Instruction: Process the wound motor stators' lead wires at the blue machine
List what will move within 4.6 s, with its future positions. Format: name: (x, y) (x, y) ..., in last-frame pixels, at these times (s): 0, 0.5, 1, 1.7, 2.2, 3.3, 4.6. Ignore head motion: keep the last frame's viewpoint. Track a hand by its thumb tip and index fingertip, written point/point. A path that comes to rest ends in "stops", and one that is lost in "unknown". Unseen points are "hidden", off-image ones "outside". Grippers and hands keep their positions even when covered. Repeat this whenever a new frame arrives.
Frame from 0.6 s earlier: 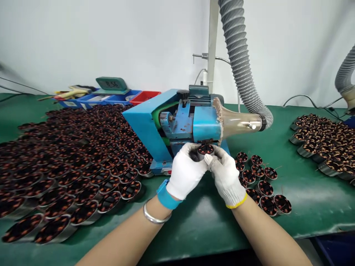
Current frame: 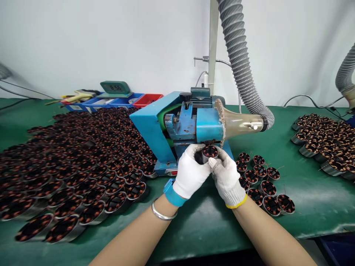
copper-wound motor stator: (210, 153) (206, 163) (203, 162) (207, 153) (208, 153) (208, 161) (209, 151)
left hand: (214, 159)/(207, 147) (213, 173)/(206, 154) (214, 169)/(203, 154) (219, 158)/(210, 149) (218, 159)/(210, 148) (215, 169)/(209, 154) (214, 157)/(210, 146)
right hand: (208, 157)/(211, 146) (209, 170)/(210, 153) (207, 164)/(209, 156) (220, 150)/(213, 146) (220, 151)/(212, 145) (205, 166)/(207, 154) (212, 152)/(207, 146)

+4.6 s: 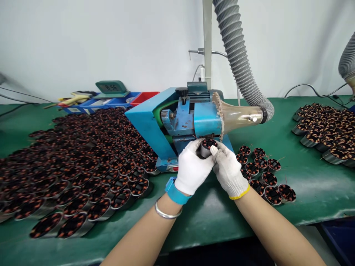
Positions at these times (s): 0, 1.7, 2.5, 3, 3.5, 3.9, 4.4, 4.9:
copper-wound motor stator: (209, 146) outside hidden hidden hidden hidden hidden hidden
copper-wound motor stator: (47, 225) (47, 225) (41, 228) (158, 191) (202, 163) (205, 152) (206, 147) (207, 153)
left hand: (214, 152)/(209, 141) outside (57, 226)/(51, 213) (172, 197)/(161, 177) (214, 166)/(199, 155) (216, 159)/(204, 147) (216, 157)/(205, 142) (213, 161)/(202, 146)

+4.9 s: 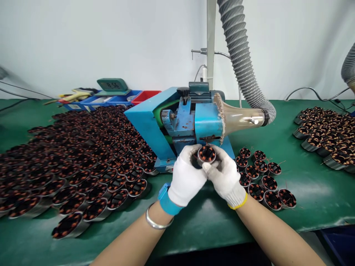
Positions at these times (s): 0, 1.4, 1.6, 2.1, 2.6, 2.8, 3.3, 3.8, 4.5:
copper-wound motor stator: (206, 155) (202, 164) (205, 161) (208, 148) (209, 148) (209, 145) (209, 147) (209, 148) (204, 159)
left hand: (213, 163)/(202, 147) (210, 168)/(199, 154) (211, 166)/(204, 150) (215, 152)/(206, 144) (217, 153)/(206, 144) (217, 151)/(208, 143) (216, 152)/(208, 142) (215, 155)/(206, 144) (214, 165)/(202, 148)
right hand: (203, 164)/(206, 146) (219, 152)/(218, 149) (202, 164)/(206, 152) (210, 149)/(208, 144) (211, 149)/(210, 141) (211, 147)/(209, 140) (212, 147)/(211, 139) (212, 151)/(212, 142) (200, 171)/(206, 149)

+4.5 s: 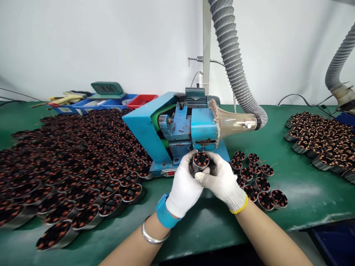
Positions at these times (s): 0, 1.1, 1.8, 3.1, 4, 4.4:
copper-wound motor stator: (200, 162) (204, 152) (121, 205) hidden hidden hidden
copper-wound motor stator: (55, 236) (55, 236) (55, 236) (41, 243) (205, 160) (206, 149)
left hand: (210, 168)/(198, 151) (210, 159)/(200, 143) (101, 211)/(131, 191) (67, 236)/(60, 226) (209, 170)/(206, 154) (213, 159)/(209, 147)
right hand: (196, 174)/(202, 153) (201, 155)/(202, 144) (197, 191)/(196, 172) unknown

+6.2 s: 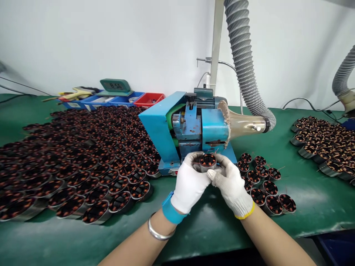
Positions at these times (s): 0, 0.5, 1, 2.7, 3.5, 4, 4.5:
copper-wound motor stator: (207, 162) (210, 151) (211, 150) (208, 177) (204, 164) (208, 151) (209, 150)
left hand: (220, 171)/(206, 156) (220, 154)/(211, 151) (221, 155)/(213, 149) (214, 180)/(206, 164) (210, 170)/(204, 155) (213, 155)/(206, 150) (217, 153)/(207, 149)
right hand: (206, 171)/(210, 157) (218, 152)/(214, 147) (219, 153)/(218, 147) (219, 167)/(216, 170) (204, 171)/(206, 158) (214, 151)/(207, 148) (217, 152)/(212, 148)

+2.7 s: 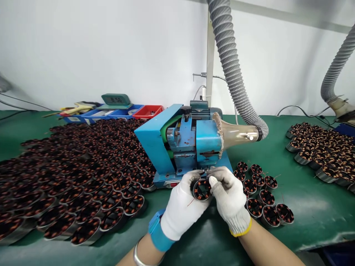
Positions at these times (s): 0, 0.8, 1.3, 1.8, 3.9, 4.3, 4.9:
copper-wound motor stator: (202, 189) (198, 176) (203, 162) (204, 161) outside hidden hidden
copper-wound motor stator: (10, 230) (10, 230) (10, 230) (10, 230) (10, 230) outside (122, 226)
left hand: (209, 192)/(201, 175) (205, 181)/(199, 166) (207, 166)/(200, 161) (211, 164)/(202, 160) outside (34, 224)/outside (127, 235)/(91, 199)
right hand: (212, 179)/(209, 182) (198, 183)/(201, 169) (207, 162)/(201, 160) (210, 163)/(207, 159) unknown

